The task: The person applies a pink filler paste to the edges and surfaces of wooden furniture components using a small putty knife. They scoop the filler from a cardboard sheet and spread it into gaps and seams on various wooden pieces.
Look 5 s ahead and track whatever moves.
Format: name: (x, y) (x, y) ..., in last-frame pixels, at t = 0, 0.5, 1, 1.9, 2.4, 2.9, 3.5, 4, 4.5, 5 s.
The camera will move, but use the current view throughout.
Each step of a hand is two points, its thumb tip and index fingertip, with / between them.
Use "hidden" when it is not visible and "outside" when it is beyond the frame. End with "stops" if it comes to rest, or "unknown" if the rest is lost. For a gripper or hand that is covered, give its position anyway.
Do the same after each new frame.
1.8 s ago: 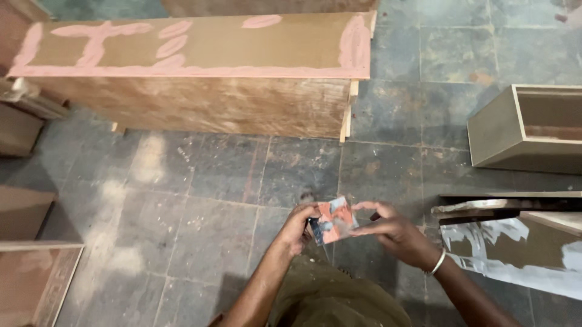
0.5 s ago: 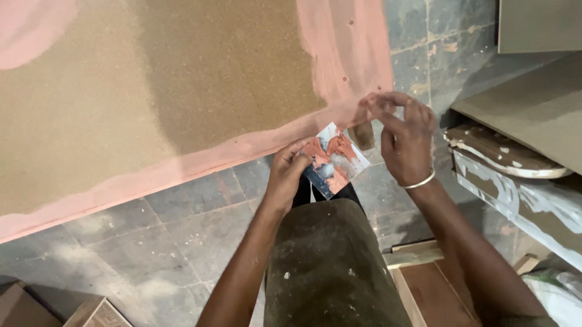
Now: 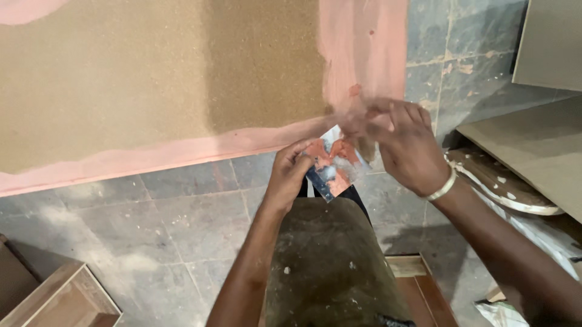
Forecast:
flat metal putty scraper with pink filler: (335, 163) (329, 134) (344, 132) (305, 85) (312, 59) (292, 51) (307, 51) (300, 73) (284, 128) (201, 195)
left hand: (312, 157)/(323, 142) (302, 135)/(310, 115) (315, 130)/(324, 109) (274, 78)/(289, 62) (286, 49)/(300, 35) (264, 42)/(279, 26) (285, 38)/(302, 25) (274, 63)/(289, 51) (249, 114)/(266, 96) (165, 186)/(179, 168)
right hand: (380, 139)/(356, 130) (397, 70)/(383, 58) (399, 58)/(383, 34) (378, 11)/outside (364, 53)/(333, 36) outside (357, 37)/(325, 22) outside (343, 68)/(307, 35) (151, 242)/(84, 247)

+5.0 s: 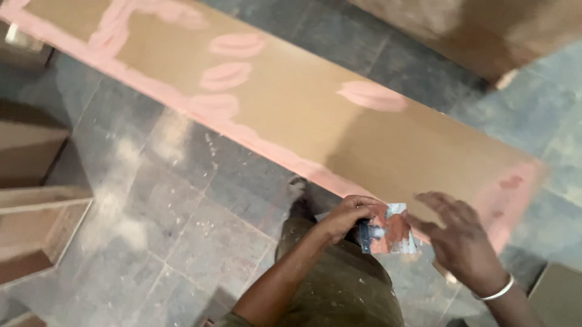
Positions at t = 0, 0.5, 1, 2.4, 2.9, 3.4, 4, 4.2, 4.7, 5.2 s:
flat metal putty scraper with pink filler: (387, 228) (226, 162) (207, 155) (225, 106) (186, 95) (93, 87) (43, 57) (39, 55) (40, 53) (29, 43)
left hand: (372, 210)/(382, 207) (213, 161)/(220, 155) (194, 155)/(204, 148) (212, 106)/(221, 100) (172, 96)/(181, 90) (84, 90)/(91, 81) (31, 64)/(40, 58) (26, 62)/(35, 58) (29, 59)/(38, 55) (18, 47)/(30, 43)
right hand: (434, 234)/(409, 216) (246, 129)/(236, 119) (222, 118)/(209, 107) (254, 61)/(242, 48) (173, 73)/(156, 76) (70, 50)/(48, 47) (5, 8)/outside (13, 2)/outside outside outside

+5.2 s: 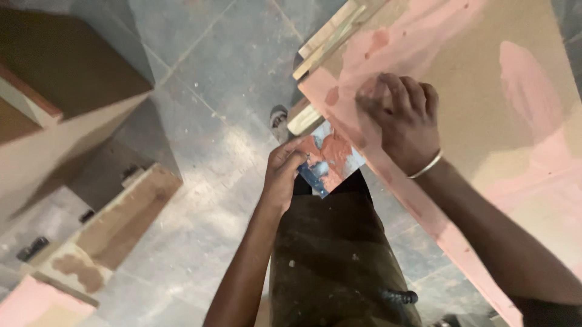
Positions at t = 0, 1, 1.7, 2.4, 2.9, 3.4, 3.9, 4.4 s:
flat metal putty scraper with pink filler: (327, 158) (318, 138) (359, 121) (355, 88) (302, 20) outside outside hidden
left hand: (303, 155)/(311, 138) (294, 131)/(307, 116) (342, 100)/(353, 94) (332, 70)/(345, 59) outside outside unknown
right hand: (385, 108)/(364, 95) (397, 93)/(380, 74) (418, 114)/(387, 94) (472, 57)/(470, 11) (446, 29)/outside (452, 26)/outside unknown

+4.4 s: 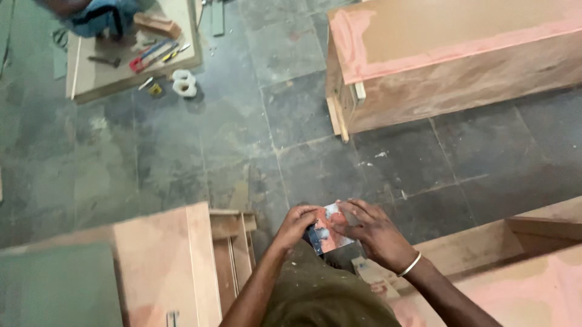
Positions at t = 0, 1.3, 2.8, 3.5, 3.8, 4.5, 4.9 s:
flat metal putty scraper with pink filler: (329, 228) (350, 114) (330, 77) (332, 61) (331, 64) (403, 45) (402, 59)
left hand: (316, 213)/(324, 211) (338, 112)/(344, 110) (319, 75)/(326, 74) (321, 59)/(329, 57) (320, 62)/(326, 60) (391, 39)/(400, 39) (386, 58)/(389, 56)
right hand: (360, 233)/(334, 222) (371, 78)/(360, 68) (358, 57)/(353, 45) (363, 35)/(358, 28) (355, 23)/(349, 19) (449, 12)/(428, 0) (439, 22)/(423, 18)

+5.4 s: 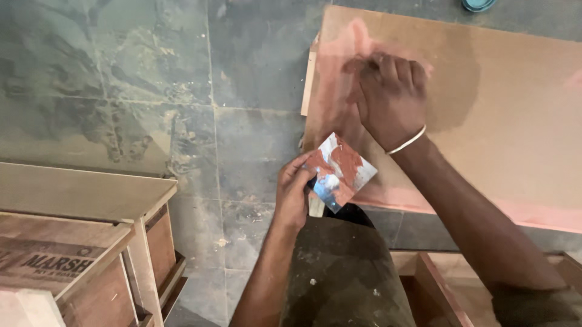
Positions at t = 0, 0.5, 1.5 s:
flat metal putty scraper with pink filler: (337, 172) (322, 163) (471, 238)
left hand: (312, 171)/(320, 153) (298, 160)/(309, 147) (456, 213)/(466, 205)
right hand: (354, 91)/(359, 72) (384, 97)/(358, 65) (548, 290)/(538, 268)

